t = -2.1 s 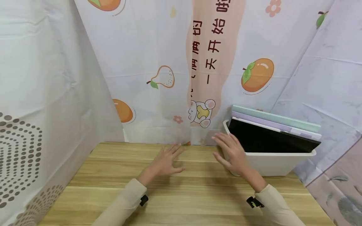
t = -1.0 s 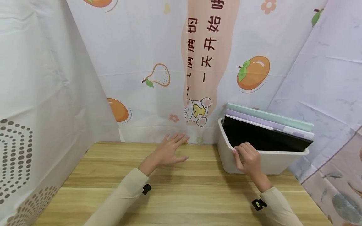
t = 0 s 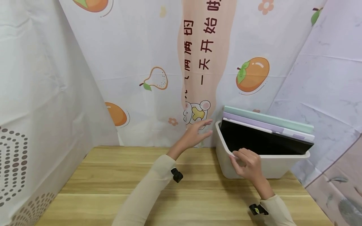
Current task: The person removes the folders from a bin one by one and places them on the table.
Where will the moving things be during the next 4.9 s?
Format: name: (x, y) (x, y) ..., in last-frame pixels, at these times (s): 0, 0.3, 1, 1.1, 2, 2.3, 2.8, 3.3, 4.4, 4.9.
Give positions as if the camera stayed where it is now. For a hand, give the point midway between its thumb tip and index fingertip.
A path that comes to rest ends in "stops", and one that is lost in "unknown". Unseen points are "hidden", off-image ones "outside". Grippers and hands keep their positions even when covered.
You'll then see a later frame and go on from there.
left hand: (212, 126) (215, 119) (221, 122) (220, 122) (230, 123) (229, 122) (229, 123) (228, 123) (225, 126) (233, 124)

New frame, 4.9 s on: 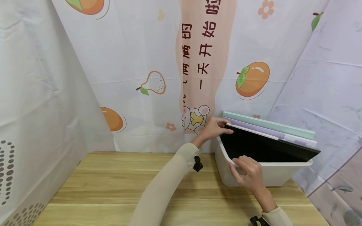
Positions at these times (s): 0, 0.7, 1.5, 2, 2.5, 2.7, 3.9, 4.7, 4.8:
black folder: (266, 149) (266, 150) (267, 146) (273, 139) (274, 121) (271, 119) (236, 126) (232, 125) (230, 122)
left hand: (232, 130) (235, 131) (235, 125) (235, 115) (221, 104) (218, 103) (195, 99) (188, 100) (186, 100)

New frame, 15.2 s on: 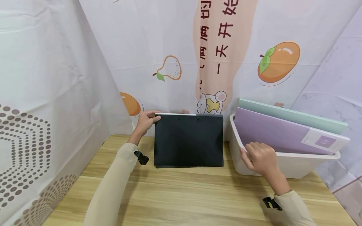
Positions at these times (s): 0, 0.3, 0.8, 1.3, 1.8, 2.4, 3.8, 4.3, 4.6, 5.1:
black folder: (189, 141) (189, 141) (190, 142) (191, 148) (191, 154) (191, 156) (191, 156) (191, 156) (190, 158) (190, 160)
left hand: (159, 115) (159, 115) (160, 116) (162, 120) (163, 125) (164, 130) (161, 130) (161, 131) (160, 133) (159, 135)

